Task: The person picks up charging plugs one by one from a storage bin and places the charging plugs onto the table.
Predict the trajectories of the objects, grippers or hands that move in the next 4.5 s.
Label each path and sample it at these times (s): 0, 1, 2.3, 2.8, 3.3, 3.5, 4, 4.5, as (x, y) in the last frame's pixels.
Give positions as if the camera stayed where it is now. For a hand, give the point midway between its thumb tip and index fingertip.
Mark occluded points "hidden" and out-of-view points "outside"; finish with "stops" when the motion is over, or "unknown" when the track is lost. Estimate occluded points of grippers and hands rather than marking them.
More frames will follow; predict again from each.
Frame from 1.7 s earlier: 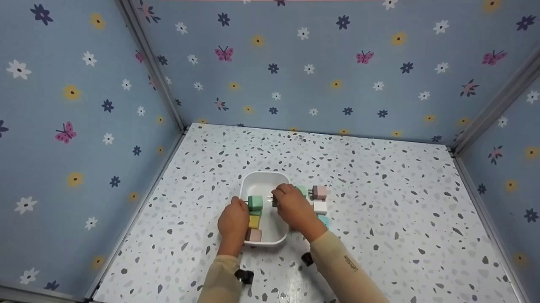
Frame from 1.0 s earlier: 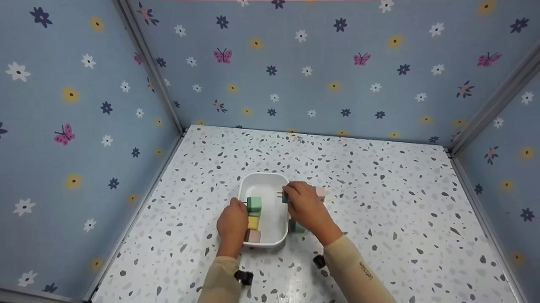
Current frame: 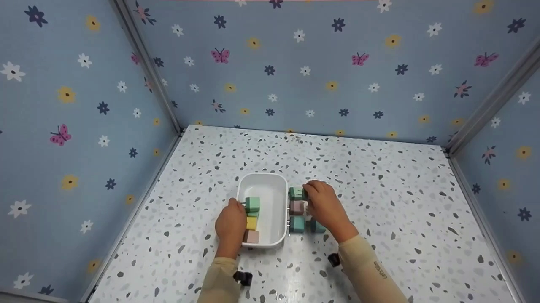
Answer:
teal charging plug: (305, 194) (320, 192) (332, 193) (331, 196) (331, 196) (331, 196) (336, 195) (336, 195)
right hand: (301, 188) (315, 183) (327, 186) (326, 187) (326, 188) (325, 188) (321, 185) (314, 184)

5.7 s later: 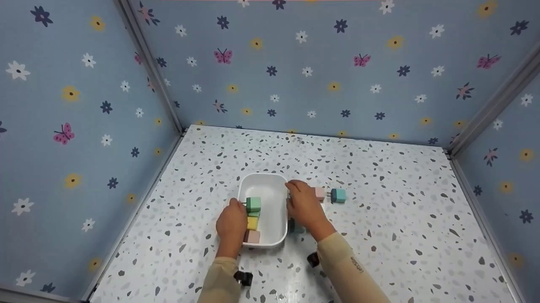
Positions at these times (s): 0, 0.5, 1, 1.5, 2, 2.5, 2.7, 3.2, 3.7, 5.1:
green charging plug: (254, 204) (254, 204) (254, 204) (251, 204) (251, 204) (251, 204) (254, 202) (261, 203) (269, 205) (300, 204)
right hand: (281, 186) (263, 193) (253, 198) (248, 196) (248, 197) (248, 196) (251, 194) (258, 196) (264, 199) (296, 199)

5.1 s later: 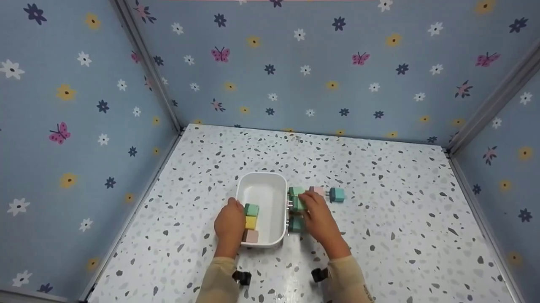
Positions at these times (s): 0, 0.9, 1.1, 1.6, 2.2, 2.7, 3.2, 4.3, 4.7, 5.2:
green charging plug: (298, 204) (321, 204) (325, 203) (333, 203) (335, 208) stops
right hand: (294, 198) (318, 198) (321, 198) (330, 199) (332, 202) (331, 202) (335, 201) (262, 215) (246, 223) (242, 230)

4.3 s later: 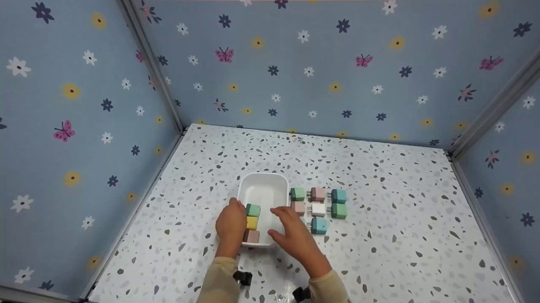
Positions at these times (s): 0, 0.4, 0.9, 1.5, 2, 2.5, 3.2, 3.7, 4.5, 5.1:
pink charging plug: (252, 236) (252, 236) (252, 235) (252, 231) (253, 229) (256, 224) (263, 222) (274, 224) (294, 220) (308, 218)
right hand: (264, 215) (247, 224) (244, 230) (242, 227) (242, 224) (248, 218) (256, 217) (265, 218) (284, 215) (300, 213)

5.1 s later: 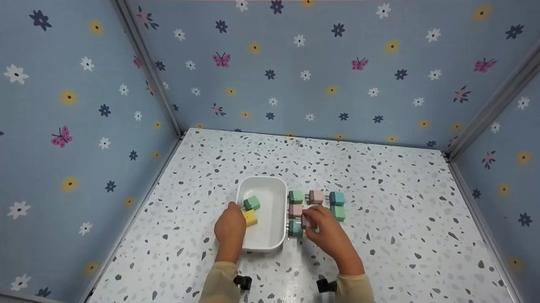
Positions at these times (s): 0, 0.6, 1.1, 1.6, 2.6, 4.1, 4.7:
pink charging plug: (306, 221) (321, 220) (329, 220) (335, 224) (336, 228) stops
right hand: (298, 216) (313, 216) (322, 218) (328, 220) stops

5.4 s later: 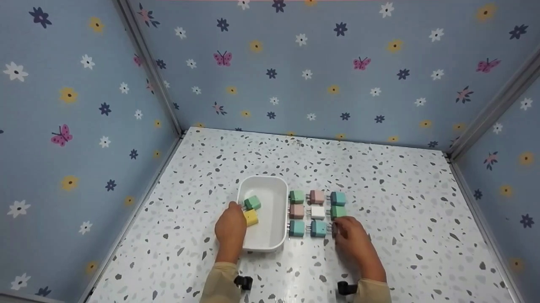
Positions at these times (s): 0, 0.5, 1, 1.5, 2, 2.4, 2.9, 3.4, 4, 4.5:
right hand: (328, 222) (326, 219) (310, 212) (293, 207) (274, 206) (258, 208) (247, 208) (241, 210) stops

